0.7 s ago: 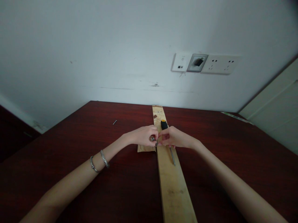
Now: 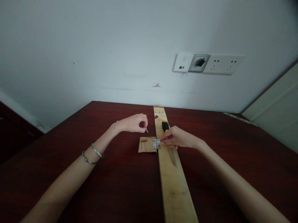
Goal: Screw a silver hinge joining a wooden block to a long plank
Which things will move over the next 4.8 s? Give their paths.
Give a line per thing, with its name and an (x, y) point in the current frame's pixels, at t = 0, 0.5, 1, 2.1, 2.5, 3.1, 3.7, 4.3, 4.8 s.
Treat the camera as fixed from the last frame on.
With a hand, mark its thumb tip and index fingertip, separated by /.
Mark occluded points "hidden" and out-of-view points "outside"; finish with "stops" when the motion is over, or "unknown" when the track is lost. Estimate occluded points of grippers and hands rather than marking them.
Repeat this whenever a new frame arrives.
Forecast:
yellow and black screwdriver: (167, 131) (167, 131) (167, 131) (167, 136) (171, 130) (167, 112) (163, 114) stops
small silver screw: (147, 131) (124, 121) stops
left hand: (144, 129)/(144, 129) (123, 120)/(122, 121) (123, 123)/(123, 123) (147, 159)/(153, 135) (147, 157)/(151, 139) (147, 156)/(150, 140) stops
right hand: (163, 143)/(161, 145) (164, 138)/(163, 142) (166, 140)/(163, 142) (161, 130)/(166, 124) (168, 120)/(169, 116) (167, 108)/(173, 94) (163, 112)/(168, 97) stops

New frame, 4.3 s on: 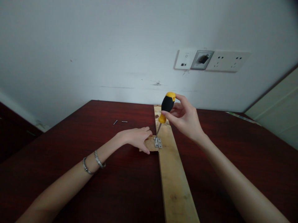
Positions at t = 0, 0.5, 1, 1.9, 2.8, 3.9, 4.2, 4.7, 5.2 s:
yellow and black screwdriver: (163, 115) (164, 114) (164, 115) (164, 115) (170, 113) (168, 118) (167, 117) (172, 120) (172, 120)
right hand: (163, 113)/(169, 96) (163, 111)/(170, 95) (163, 113)/(168, 96) (164, 112)/(169, 97) (170, 110)/(178, 86) (168, 112)/(168, 93) (170, 113)/(168, 91) (169, 113)/(171, 99) (171, 114)/(173, 99)

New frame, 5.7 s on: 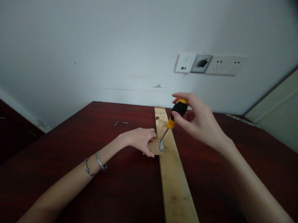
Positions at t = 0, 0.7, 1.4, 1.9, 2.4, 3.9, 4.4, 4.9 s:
yellow and black screwdriver: (172, 121) (173, 122) (169, 120) (173, 117) (179, 125) (172, 141) stops
small wooden block: (154, 147) (153, 148) (152, 147) (152, 147) (149, 143) (148, 139) stops
silver hinge: (162, 146) (161, 147) (160, 146) (160, 146) (156, 142) (155, 138) (157, 138) (158, 139)
small silver screw: (160, 141) (159, 142) (159, 141) (158, 141) (155, 137) (154, 133) (156, 133) (157, 133)
left hand: (154, 158)/(156, 141) (153, 158)/(155, 142) (153, 158)/(155, 142) (152, 159)/(155, 142) (149, 154)/(151, 139) (149, 150)/(151, 135) stops
right hand: (174, 114)/(171, 99) (170, 114)/(170, 101) (170, 115)/(173, 96) (175, 111)/(179, 91) (175, 111)/(176, 100) (163, 126)/(165, 123) (160, 133)/(157, 131) (158, 134)/(157, 134)

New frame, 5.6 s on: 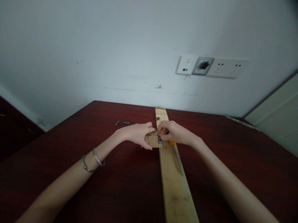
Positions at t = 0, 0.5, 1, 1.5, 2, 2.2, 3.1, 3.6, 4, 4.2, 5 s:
small silver screw: (159, 134) (159, 133) (160, 133) (160, 133) (159, 134) (160, 133) (165, 129) (163, 129) (159, 129) (147, 116) (120, 125)
left hand: (152, 150)/(154, 136) (151, 149)/(154, 134) (152, 149)/(154, 135) (155, 149)/(154, 136) (155, 150)/(155, 136) (154, 151)/(155, 136) (153, 157)/(158, 139) (159, 136)/(160, 130) (159, 129)/(159, 130) (146, 120)/(145, 121) (120, 127)/(117, 126)
right hand: (160, 135)/(160, 135) (161, 133)/(160, 133) (162, 132)/(161, 132) (161, 133)/(160, 132) (161, 136)/(160, 134) (162, 135)/(160, 134) (168, 128)/(166, 128) (166, 129)/(164, 129) (163, 130)/(159, 124) (166, 125)/(162, 118) (172, 125)/(169, 120)

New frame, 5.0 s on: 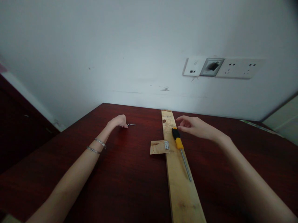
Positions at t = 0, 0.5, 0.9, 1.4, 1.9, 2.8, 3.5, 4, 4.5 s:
yellow and black screwdriver: (180, 146) (180, 146) (179, 145) (183, 137) (183, 122) (179, 126) stops
left hand: (127, 128)/(123, 128) (128, 131)/(123, 129) (148, 140)/(150, 130) (162, 159)/(166, 139) (160, 157)/(166, 140) (159, 157)/(166, 140) (158, 157)/(166, 141) stops
right hand: (179, 127)/(176, 123) (174, 132)/(175, 128) (170, 134)/(174, 131) (175, 127)/(176, 119) (184, 117)/(191, 93) (177, 124)/(181, 101) (176, 124)/(180, 101) (174, 125)/(178, 104) (177, 126)/(178, 105)

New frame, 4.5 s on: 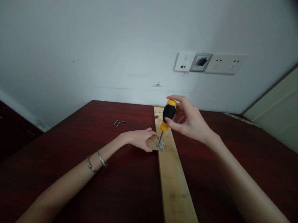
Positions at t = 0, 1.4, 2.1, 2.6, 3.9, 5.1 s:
yellow and black screwdriver: (166, 123) (171, 125) (169, 123) (171, 122) (171, 118) (174, 119)
right hand: (167, 121)/(167, 100) (167, 122)/(168, 108) (167, 119)/(167, 105) (165, 117)/(169, 101) (171, 113)/(170, 89) (173, 110)/(171, 92)

